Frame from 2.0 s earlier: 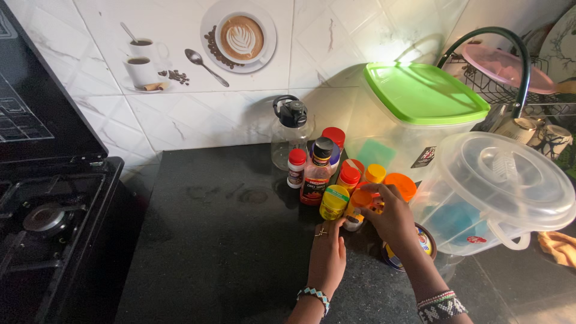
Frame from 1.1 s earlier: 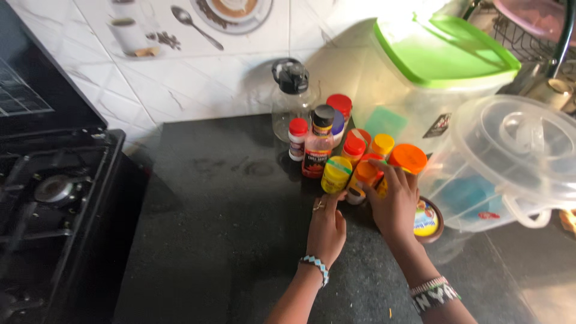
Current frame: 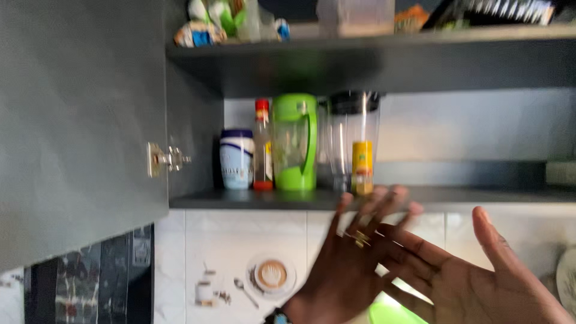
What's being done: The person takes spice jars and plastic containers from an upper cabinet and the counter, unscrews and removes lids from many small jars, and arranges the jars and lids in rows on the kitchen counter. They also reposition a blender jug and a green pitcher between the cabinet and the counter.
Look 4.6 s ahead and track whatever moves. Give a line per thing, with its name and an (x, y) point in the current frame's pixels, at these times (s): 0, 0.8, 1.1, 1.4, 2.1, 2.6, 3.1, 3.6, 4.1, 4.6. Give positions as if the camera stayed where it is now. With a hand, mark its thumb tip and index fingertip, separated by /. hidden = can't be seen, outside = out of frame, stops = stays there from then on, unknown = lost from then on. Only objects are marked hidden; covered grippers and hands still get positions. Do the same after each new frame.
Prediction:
yellow spice jar with plain yellow lid: (362, 167) (362, 167) (364, 159) (361, 154) (359, 154) (360, 154) (360, 155) (360, 154) (361, 154) (362, 163)
left hand: (402, 273)/(399, 207) (345, 180)/(334, 158) (351, 181)/(338, 144) (347, 169)/(351, 130) (361, 159)/(348, 130) (356, 152)/(340, 125) (361, 155)/(342, 159) (367, 158)/(344, 161) (369, 152)/(348, 162) (372, 167)/(353, 153)
right hand: (420, 234)/(422, 195) (355, 173)/(374, 160) (355, 182)/(361, 177) (351, 174)/(356, 170) (348, 174)/(354, 171) (353, 171)/(355, 170) (355, 170)/(357, 171) (357, 173)/(356, 168) (358, 176)/(361, 164) (353, 183)/(354, 155)

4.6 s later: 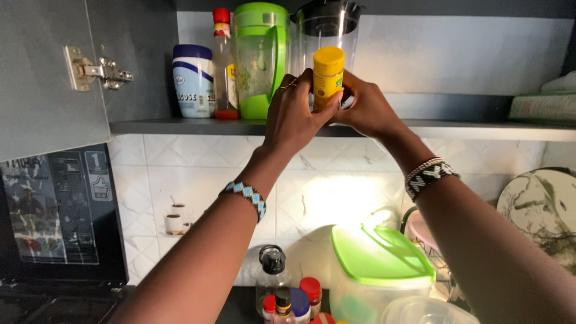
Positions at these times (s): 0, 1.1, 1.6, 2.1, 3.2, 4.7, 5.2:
yellow spice jar with plain yellow lid: (328, 83) outside outside outside hidden hidden hidden
clear blender jug with black lid: (328, 40) (328, 40) (328, 40) (328, 40) (328, 40) (330, 57) (338, 50)
left hand: (342, 94)/(321, 78) outside outside outside (304, 118)/(326, 128) (285, 98)/(281, 106) (294, 90)/(280, 85)
right hand: (321, 117)/(323, 83) outside outside outside (342, 250)/(337, 219) (314, 69)/(381, 47) (324, 68)/(375, 50)

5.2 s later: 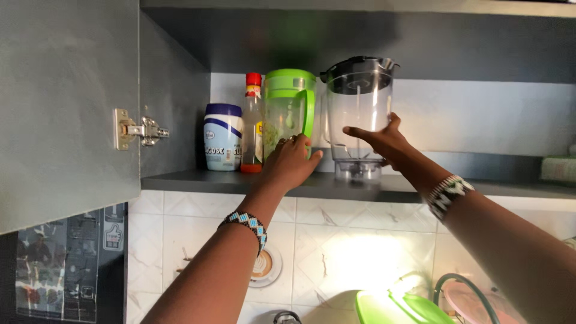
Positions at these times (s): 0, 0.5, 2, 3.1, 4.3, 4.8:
clear blender jug with black lid: (359, 117) (390, 92) outside outside hidden hidden
left hand: (319, 153)/(306, 146) (336, 129)/(313, 90) outside outside (230, 130)/(229, 123) (282, 153)/(270, 134)
right hand: (347, 133)/(393, 117) (381, 126)/(443, 84) outside/(259, 311) outside/(257, 310) (296, 169)/(289, 159) (296, 124)/(320, 110)

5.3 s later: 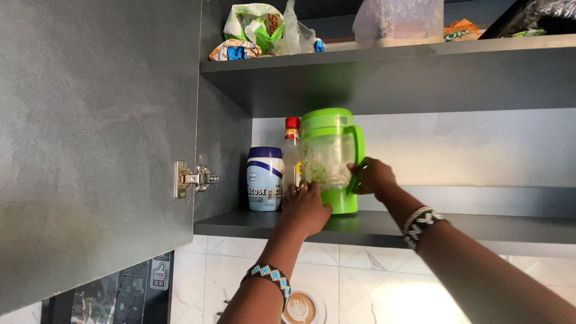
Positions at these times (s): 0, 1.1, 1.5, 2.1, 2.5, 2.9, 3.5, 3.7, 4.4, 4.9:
green pitcher with flower print: (329, 162) (324, 208) (277, 283) outside outside outside outside outside hidden hidden
left hand: (328, 206)/(315, 182) (282, 248)/(263, 176) outside/(229, 255) outside outside outside outside outside (230, 308)/(243, 295) (270, 188)/(263, 174)
right hand: (348, 164)/(353, 170) (411, 223)/(393, 231) (349, 309)/(338, 301) outside/(265, 318) outside outside outside outside (264, 323)/(261, 304) (287, 178)/(278, 166)

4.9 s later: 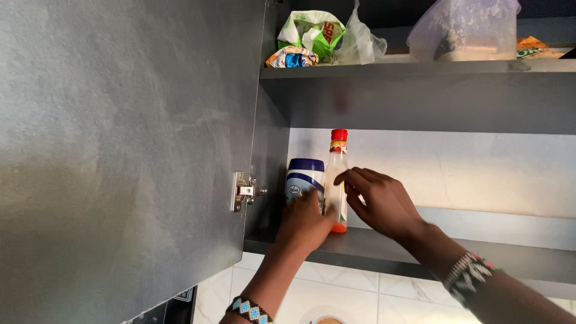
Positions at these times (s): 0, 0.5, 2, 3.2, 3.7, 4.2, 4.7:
tomato garlic sauce bottle with red cap: (337, 183) (336, 181) (335, 176) (336, 172) (341, 175) (353, 182) (376, 226)
left hand: (331, 205)/(320, 188) (345, 228)/(326, 207) (338, 217)/(298, 188) (336, 209)/(309, 206) (342, 213)/(306, 191) (354, 213)/(320, 177) (361, 221)/(349, 220)
right hand: (352, 195)/(341, 181) (334, 160)/(362, 137) (332, 150)/(343, 153) (338, 146)/(347, 154) (339, 148)/(348, 154) unknown

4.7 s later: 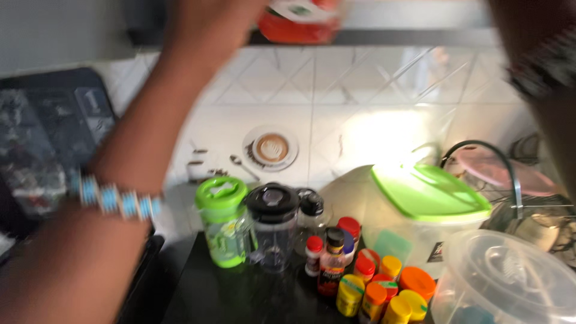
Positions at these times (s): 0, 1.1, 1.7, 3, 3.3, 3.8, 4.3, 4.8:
tomato garlic sauce bottle with red cap: (299, 18) (287, 261) (288, 262) hidden hidden hidden (273, 255) (273, 255)
light blue glucose tub with dark blue lid: hidden hidden hidden outside outside outside outside (273, 217)
left hand: outside/(261, 5) (294, 285)/(275, 274) (294, 291)/(271, 269) (219, 27)/(193, 6) (208, 26)/(188, 4) outside outside (297, 266)/(232, 205)
right hand: (308, 69)/(286, 3) (286, 248)/(285, 219) (286, 242)/(286, 206) outside outside outside outside (269, 237)/(303, 160)

